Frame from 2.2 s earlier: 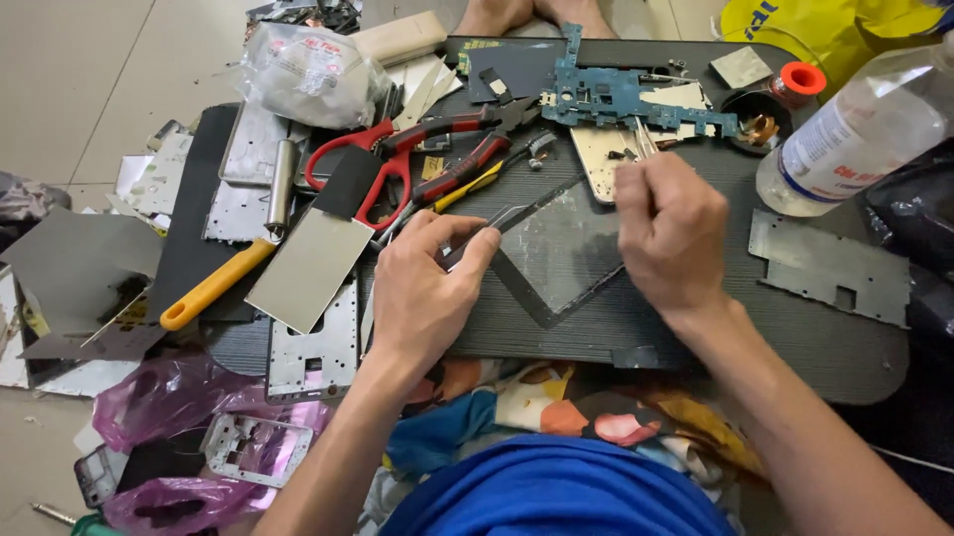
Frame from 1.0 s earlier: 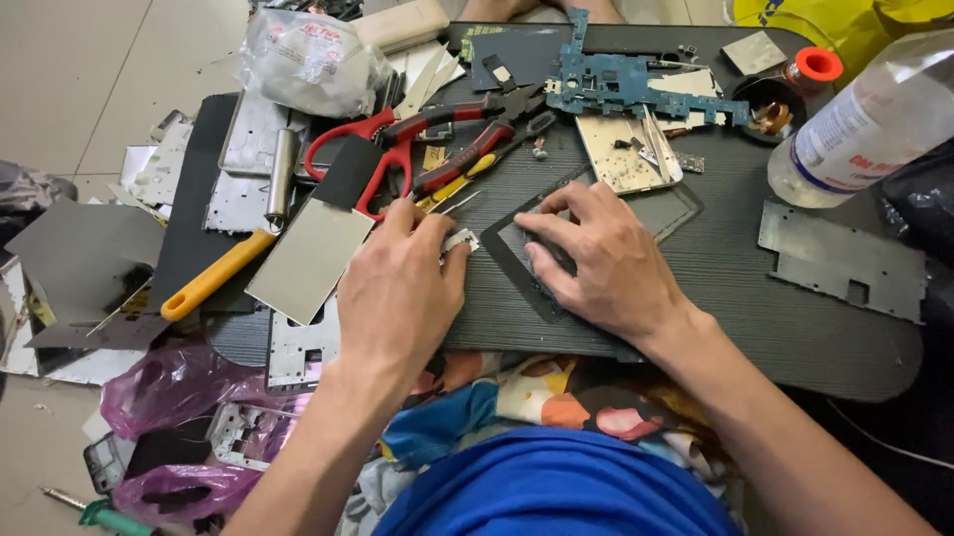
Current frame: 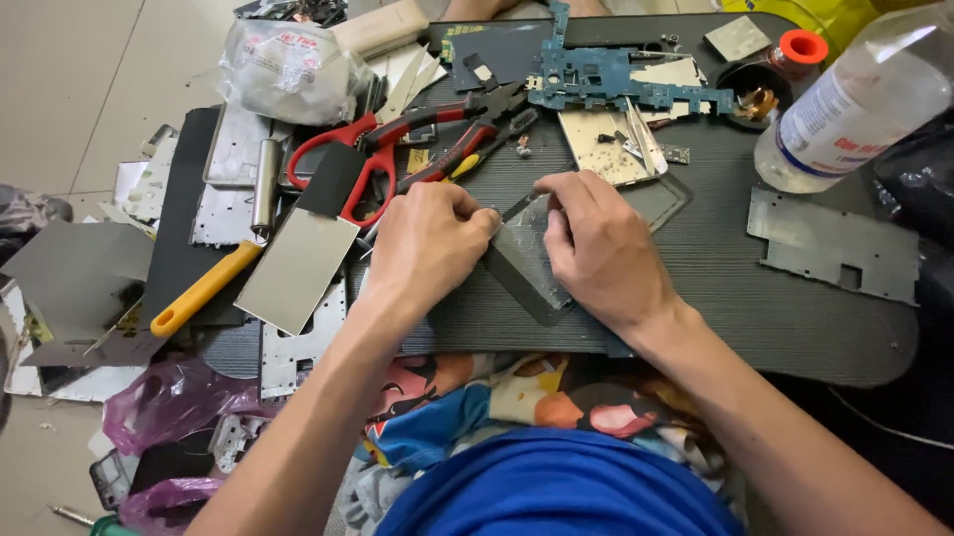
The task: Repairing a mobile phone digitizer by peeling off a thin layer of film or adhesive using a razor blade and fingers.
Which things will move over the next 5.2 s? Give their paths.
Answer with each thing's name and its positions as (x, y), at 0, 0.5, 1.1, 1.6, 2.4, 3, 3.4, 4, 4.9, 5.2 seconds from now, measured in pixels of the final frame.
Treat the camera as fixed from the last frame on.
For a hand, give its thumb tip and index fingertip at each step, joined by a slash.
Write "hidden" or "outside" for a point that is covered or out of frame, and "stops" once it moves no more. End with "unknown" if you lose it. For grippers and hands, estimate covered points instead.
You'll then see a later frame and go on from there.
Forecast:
left hand: (485, 219)/(482, 230) (496, 222)/(492, 234) (502, 223)/(494, 232) (506, 228)/(499, 232) (501, 231)/(499, 239) (502, 234)/(498, 233) (495, 225)/(489, 246) (501, 226)/(489, 222) (501, 226)/(503, 225) (479, 225)/(490, 220)
right hand: (559, 208)/(537, 189) (553, 209)/(535, 185) (547, 208)/(533, 181) (546, 207)/(535, 180) (545, 210)/(535, 179) (547, 207)/(538, 179) (550, 205)/(538, 177) (549, 200)/(536, 172) (550, 205)/(540, 176) (559, 232)/(542, 197)

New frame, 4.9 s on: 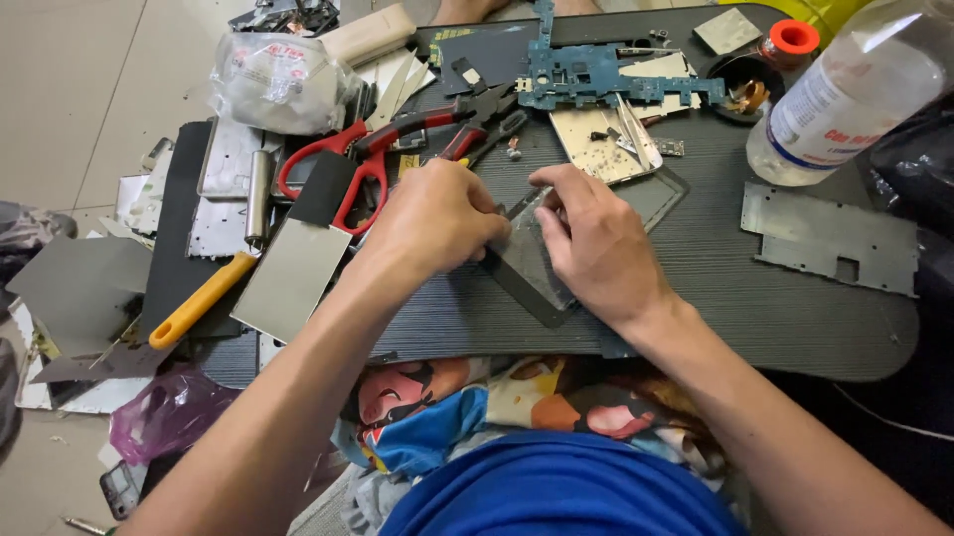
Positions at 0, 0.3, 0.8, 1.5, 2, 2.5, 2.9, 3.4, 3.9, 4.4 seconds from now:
left hand: (495, 229)/(498, 228) (472, 229)/(484, 224) (470, 220)/(471, 227) (472, 223)/(476, 243) (477, 219)/(477, 234) (489, 227)/(480, 224) (484, 229)/(480, 226) (473, 223)/(468, 233) (483, 225)/(482, 238) (490, 227)/(480, 230)
right hand: (543, 207)/(532, 178) (552, 234)/(535, 199) (526, 245)/(523, 218) stops

